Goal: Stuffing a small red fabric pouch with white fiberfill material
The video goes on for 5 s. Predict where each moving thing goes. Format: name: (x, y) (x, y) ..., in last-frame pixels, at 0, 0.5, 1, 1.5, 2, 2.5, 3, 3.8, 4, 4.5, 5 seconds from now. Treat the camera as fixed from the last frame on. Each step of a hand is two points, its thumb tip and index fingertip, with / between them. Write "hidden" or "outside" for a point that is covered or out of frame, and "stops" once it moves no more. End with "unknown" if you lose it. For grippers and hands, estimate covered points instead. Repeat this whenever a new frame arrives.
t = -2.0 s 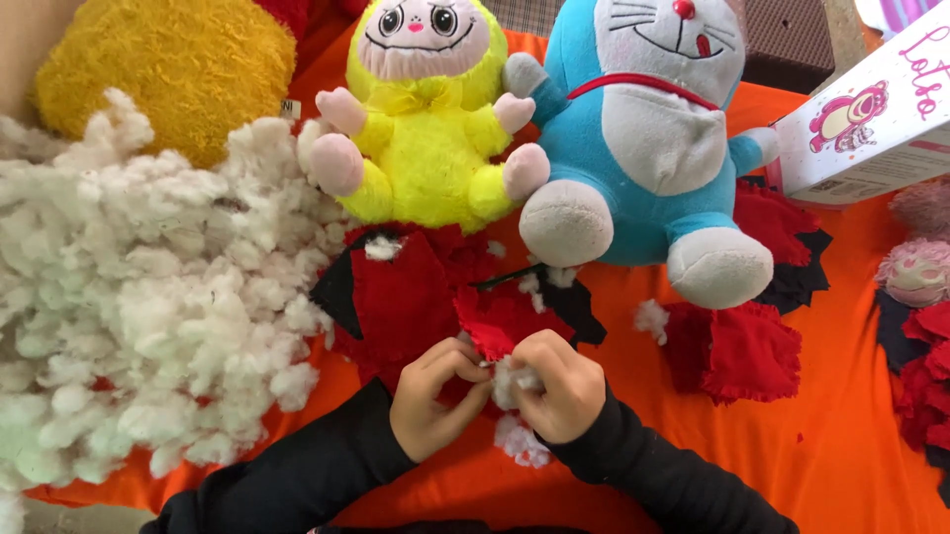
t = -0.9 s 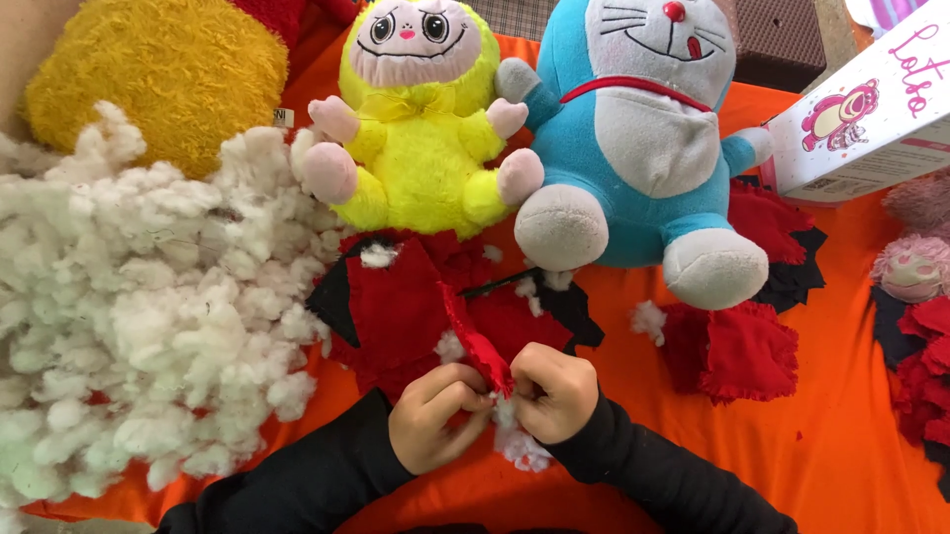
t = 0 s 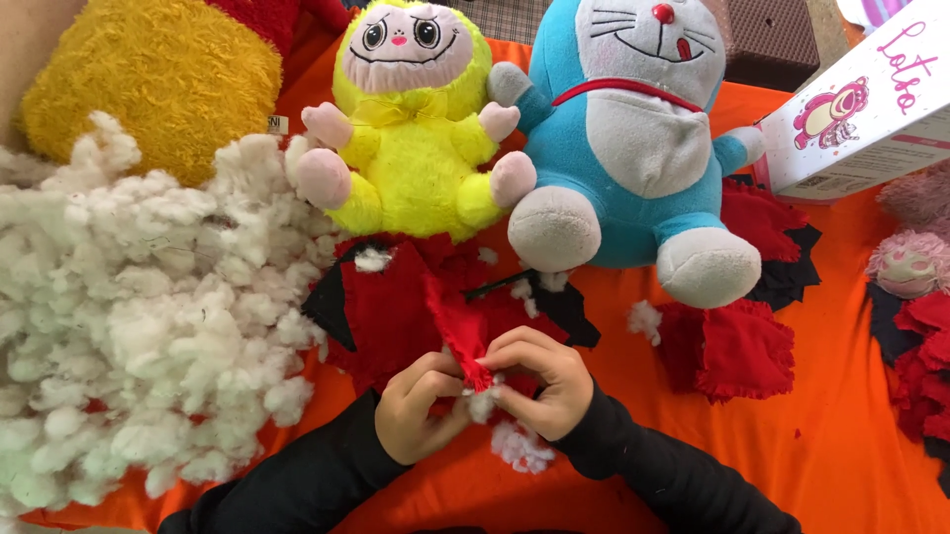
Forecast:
small red fabric pouch: (457, 329) (505, 338) (441, 355) (480, 360) (467, 318) (475, 355) (490, 326) (395, 275) (396, 275) (416, 280) (441, 304)
dark green pencil: (497, 285) (497, 285) (497, 285) (497, 285) (497, 285) (497, 285) (497, 285) (506, 316) (551, 325) (537, 392) (484, 435)
tuft of white fiberfill: (481, 400) (493, 414) (496, 396) (501, 430) (475, 387) (498, 413) (501, 387) (419, 316) (422, 314) (447, 330) (467, 358)
left hand: (482, 395)/(457, 396) (481, 402)/(465, 413) (474, 408)/(469, 398) (488, 416)/(464, 428) (463, 385)/(447, 393) (482, 414)/(458, 429) (490, 392)/(479, 382) (403, 327)/(398, 328) (403, 325)/(398, 321) (426, 340)/(419, 339) (439, 358)/(433, 363)
right hand: (483, 386)/(479, 364) (514, 383)/(540, 403) (498, 380)/(493, 384) (491, 386)/(510, 393) (484, 399)/(475, 389) (479, 403)/(494, 374) (506, 364)/(510, 353) (520, 311)/(513, 304) (554, 320)/(551, 308) (571, 393)/(572, 384) (506, 445)/(498, 419)

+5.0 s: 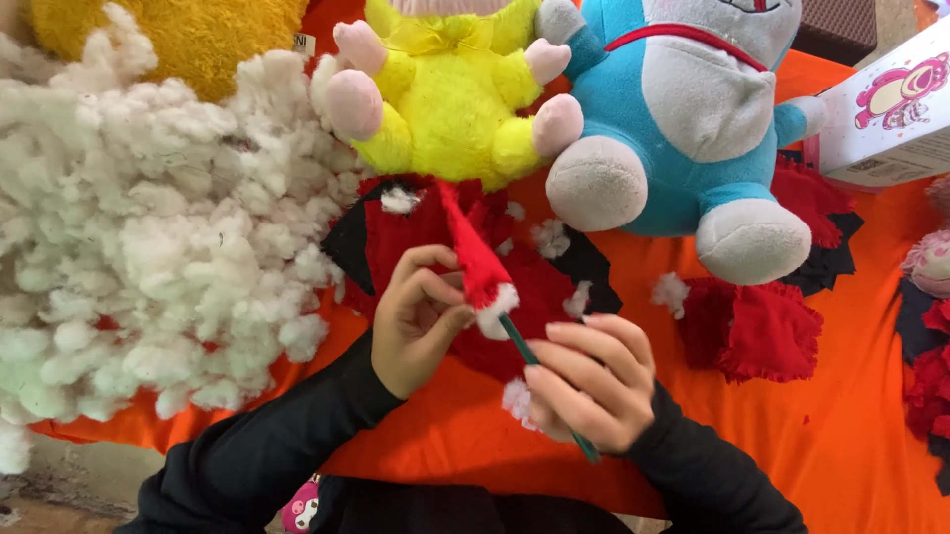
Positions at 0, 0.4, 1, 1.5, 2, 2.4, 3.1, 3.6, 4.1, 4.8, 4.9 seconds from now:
small red fabric pouch: (475, 252) (468, 243) (492, 265) (484, 253) (489, 250) (483, 246) (504, 268) (466, 292) (435, 233) stops
dark green pencil: (546, 383) (534, 412) (538, 398) (537, 402) (532, 397) (519, 397) (527, 380) (497, 363) (556, 343) (590, 359) (604, 353)
tuft of white fiberfill: (497, 310) (482, 298) (499, 323) (492, 312) (491, 316) (478, 300) (507, 318) (498, 282) (491, 252) stops
left hand: (468, 307)/(460, 312) (462, 297)/(455, 304) (481, 316)/(471, 319) (478, 311)/(467, 314) (477, 309)/(467, 318) (462, 293)/(451, 302) (487, 327)/(473, 333) (433, 264)/(478, 249) (399, 229)/(431, 220) (403, 236)/(435, 217) (402, 236)/(436, 217)
right hand: (538, 400)/(530, 373) (553, 480)/(555, 452) (537, 416)/(531, 405) (557, 442)/(550, 447) (545, 423)/(531, 416) (525, 420)/(517, 427) (505, 345)/(500, 335) (478, 363)/(478, 364) (583, 356)/(557, 361) (613, 402)/(595, 377) (632, 386)/(610, 368)

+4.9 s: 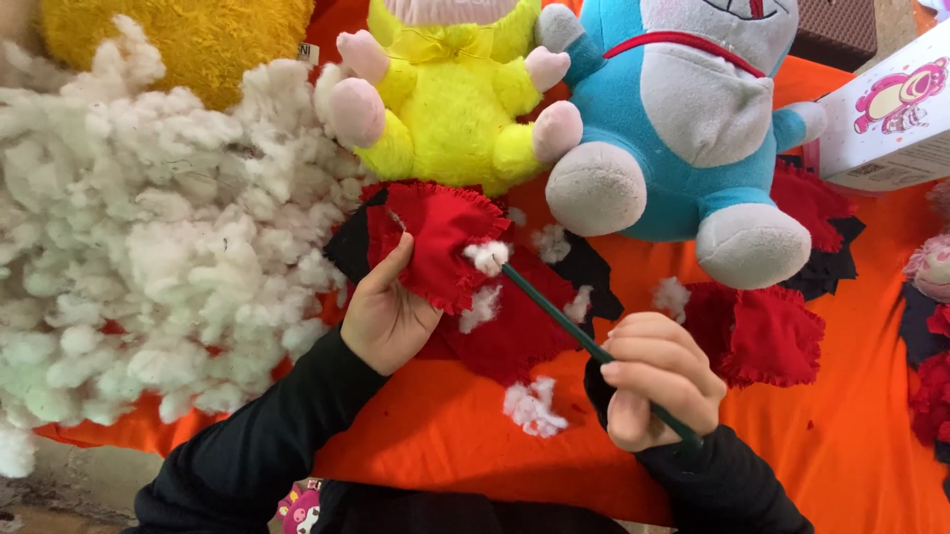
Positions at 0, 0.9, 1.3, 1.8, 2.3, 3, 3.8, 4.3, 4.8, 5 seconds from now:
small red fabric pouch: (442, 240) (447, 253) (445, 254) (460, 272) (473, 294) (440, 261) (452, 269) (463, 271) (456, 271) (449, 262)
dark green pencil: (600, 353) (599, 366) (528, 346) (525, 354) (555, 350) (541, 334) (564, 317) (562, 313) (567, 308) (558, 318)
tuft of white fiberfill: (487, 258) (479, 280) (469, 270) hidden hidden hidden hidden hidden hidden hidden
left hand: (404, 241)/(438, 221) (433, 262)/(467, 241) (442, 265)/(464, 251) (465, 286)/(474, 272) (493, 307)/(496, 276) (457, 269)/(454, 242) (473, 285)/(466, 249) (456, 268)/(473, 260) (449, 269)/(455, 258) (439, 254)/(445, 243)
right hand: (630, 389)/(609, 371) (629, 382)/(606, 379) (541, 383)/(528, 361) (529, 383)/(514, 365) (545, 352)/(526, 338) (553, 356)/(533, 337) (568, 314)/(537, 314) (558, 309)/(533, 305) (572, 302)/(544, 303) (561, 315)/(536, 313)

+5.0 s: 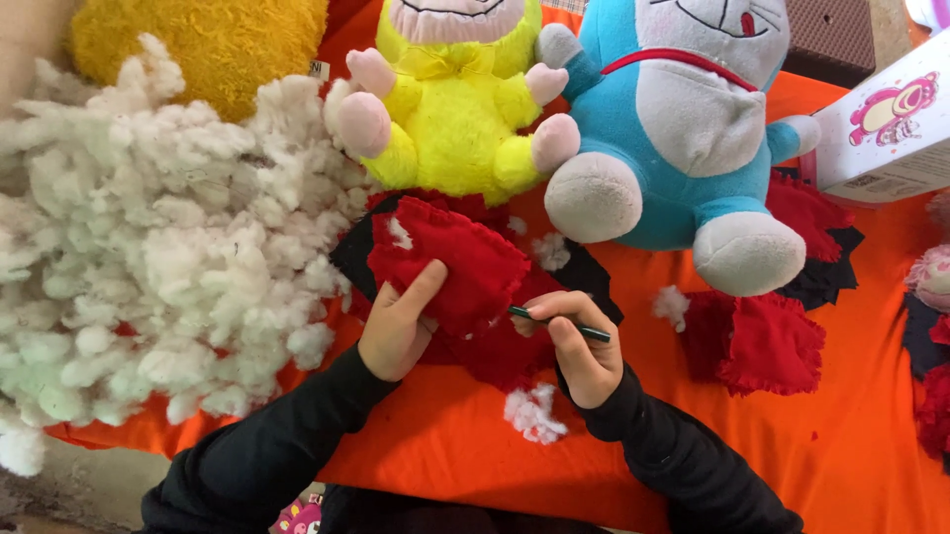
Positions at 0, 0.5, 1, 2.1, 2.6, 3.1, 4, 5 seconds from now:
small red fabric pouch: (451, 268) (454, 279) (449, 267) (448, 303) (480, 303) (493, 326) (478, 316) (495, 294)
dark green pencil: (557, 322) (558, 332) (575, 320) (553, 329) (584, 325) (561, 337) (516, 360) (660, 326)
left hand: (441, 261)/(448, 250) (449, 273)/(458, 255) (436, 261)/(446, 237) (445, 294)/(461, 283) (420, 277)/(472, 271) (461, 302)/(491, 302) (452, 289)/(486, 288) (466, 294)/(453, 319)
right hand: (560, 318)/(535, 317) (552, 331)/(527, 327) (593, 315)/(560, 312) (541, 330)/(516, 326) (565, 327)/(536, 320) (539, 398)/(519, 384) (501, 398)/(496, 381) (685, 335)/(631, 336)

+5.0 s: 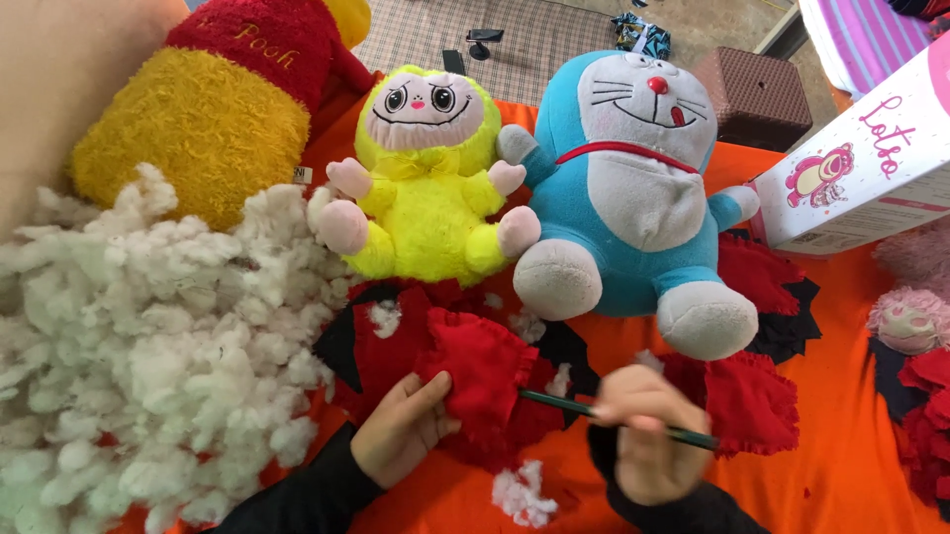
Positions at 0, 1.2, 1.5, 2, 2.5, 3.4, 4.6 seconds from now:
small red fabric pouch: (477, 374) (532, 357) (528, 369) (514, 402) (532, 396) (509, 407) (513, 396)
dark green pencil: (615, 417) hidden hidden (514, 336) stops
left hand: (448, 375)/(437, 401) (523, 401)/(519, 387) (505, 409)/(505, 411) (515, 430)/(508, 409) (520, 438)/(519, 412) (502, 431)/(505, 396) (490, 419)/(501, 417)
right hand: (644, 417)/(600, 417) (554, 380)/(549, 347) (529, 413)/(533, 374) (521, 434)/(536, 405) (523, 431)/(530, 402) (516, 440)/(534, 421) (539, 442)/(526, 438)

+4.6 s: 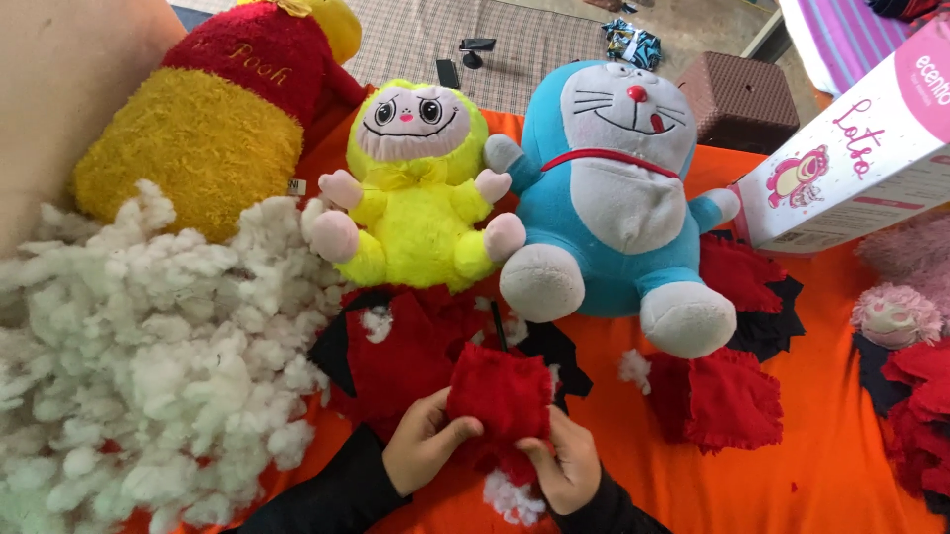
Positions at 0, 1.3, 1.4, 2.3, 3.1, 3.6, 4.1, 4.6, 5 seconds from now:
small red fabric pouch: (500, 393) (449, 331) (453, 337) (451, 340) (468, 352) (462, 353) (465, 352) (448, 358) (445, 359)
dark green pencil: (499, 326) (582, 352) (581, 362) (543, 383) (546, 394) (540, 397) (546, 395) (539, 382) (544, 383)
left hand: (477, 415)/(490, 414) (415, 350)/(427, 332) (420, 353)/(433, 341) (407, 340)/(410, 335) (432, 359)/(434, 347) (413, 361)/(421, 356) (418, 361)/(426, 349) (414, 342)/(406, 335) (409, 344)/(408, 354)
right hand: (526, 436)/(514, 434) (673, 374)/(662, 360) (661, 375)/(649, 364) (575, 399)/(560, 378) (573, 407)/(558, 389) (559, 408)/(541, 390) (571, 404)/(555, 390) (587, 398)/(573, 384) (597, 402)/(585, 390)

